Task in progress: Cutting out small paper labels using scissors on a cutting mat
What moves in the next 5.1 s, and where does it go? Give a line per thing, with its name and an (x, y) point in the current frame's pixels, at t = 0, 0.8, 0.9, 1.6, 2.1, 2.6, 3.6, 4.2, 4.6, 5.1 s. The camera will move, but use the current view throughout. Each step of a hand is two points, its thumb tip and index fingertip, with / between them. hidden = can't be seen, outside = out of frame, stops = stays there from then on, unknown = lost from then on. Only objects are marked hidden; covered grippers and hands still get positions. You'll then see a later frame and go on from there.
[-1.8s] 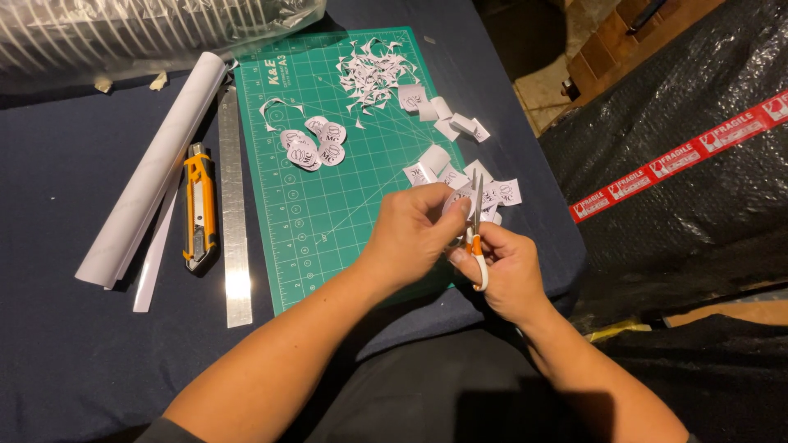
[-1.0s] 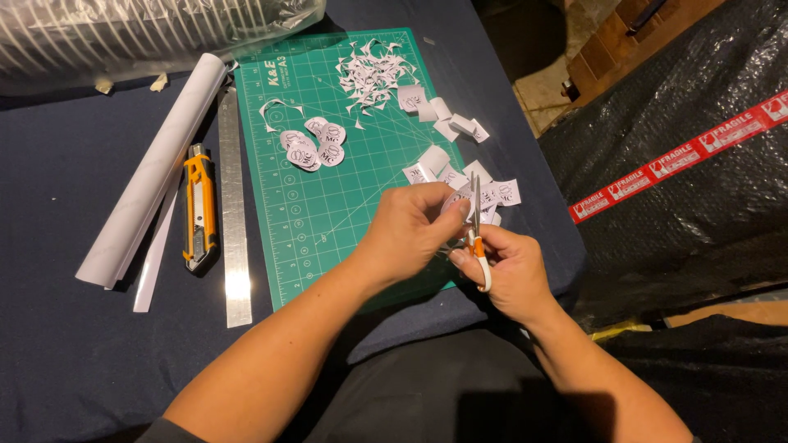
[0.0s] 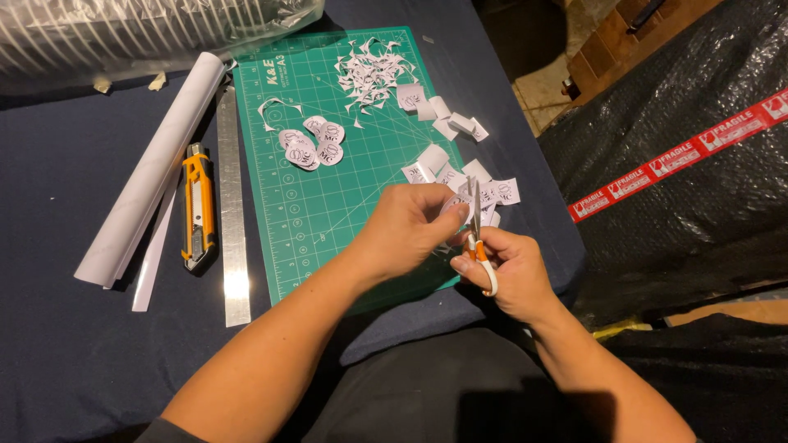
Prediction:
orange and white scissors: (478, 242) (476, 242) (476, 242) (477, 248) (477, 249) (478, 250) (481, 258) (530, 216) (527, 221) (523, 223)
rounded white paper label: (456, 208) (455, 211) (454, 211) (454, 216) (454, 217) (452, 221) (452, 229) (350, 184) (346, 200) (340, 219)
left hand: (463, 209)/(463, 226) (461, 209)/(462, 229) (463, 210)/(466, 227) (460, 219)/(457, 235) (458, 218)/(456, 233) (456, 225)/(452, 240) (455, 234)/(446, 250) (336, 153)/(340, 149) (357, 195)/(342, 183) (335, 220)/(330, 209)
right hand: (455, 261)/(456, 243) (455, 259)/(458, 246) (456, 260)/(458, 245) (455, 268)/(456, 249) (455, 267)/(456, 249) (458, 271)/(457, 253) (465, 280)/(463, 264) (503, 228)/(507, 211) (501, 231)/(505, 212) (496, 232)/(500, 213)

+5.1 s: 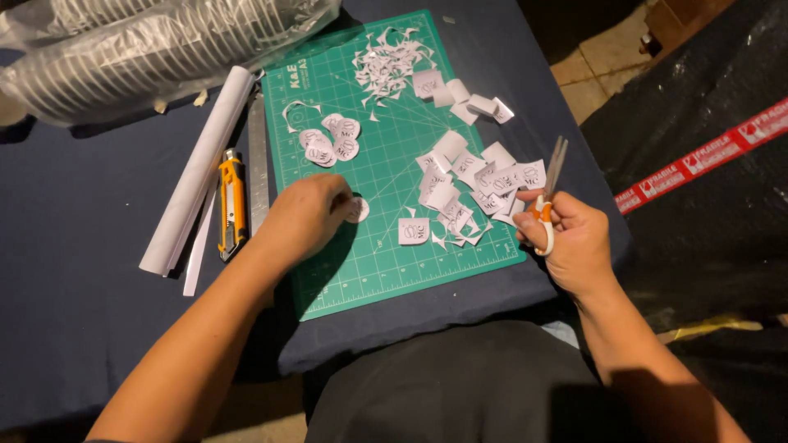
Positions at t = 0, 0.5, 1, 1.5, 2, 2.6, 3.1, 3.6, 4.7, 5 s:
orange and white scissors: (545, 206) (544, 203) (545, 202) (523, 191) (516, 187) (548, 192) (544, 198) (548, 199) (489, 208) (473, 224)
rounded white paper label: (356, 209) (329, 166) stops
white printed paper label: (414, 231) (413, 228) (437, 183) (460, 208) (466, 227) (508, 209) (507, 209) (508, 213) (433, 178) (446, 189)
left hand: (350, 210)/(345, 200) (415, 236)/(402, 212) (437, 181)/(439, 190) (469, 222)/(467, 217) (454, 234)/(454, 233) unknown
right hand: (515, 217)/(521, 196) (512, 214)/(519, 194) (511, 212)/(519, 193) (477, 207)/(494, 176) (476, 205)/(487, 170) (507, 208)/(523, 180) (504, 216)/(519, 191) (505, 212)/(520, 187) (460, 227)/(465, 203) (447, 246)/(454, 233)

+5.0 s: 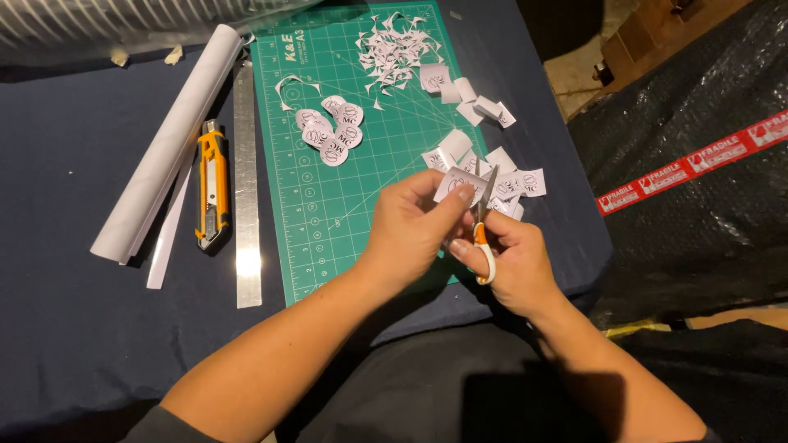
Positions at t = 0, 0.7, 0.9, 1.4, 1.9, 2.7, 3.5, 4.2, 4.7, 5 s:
left hand: (472, 192)/(474, 199) (463, 192)/(466, 211) (460, 192)/(465, 210) (462, 191)/(469, 202) (464, 194)/(466, 210) (462, 196)/(465, 210) (462, 205)/(457, 221) (461, 211)/(457, 226) (463, 205)/(460, 223) (464, 204)/(459, 224)
right hand: (452, 246)/(457, 233) (454, 244)/(460, 237) (456, 243)/(460, 233) (456, 243)/(461, 228) (457, 246)/(461, 229) (457, 245)/(462, 240) (461, 250)/(466, 241) (466, 255)/(465, 237) (457, 256)/(460, 235) (457, 252)/(460, 236)

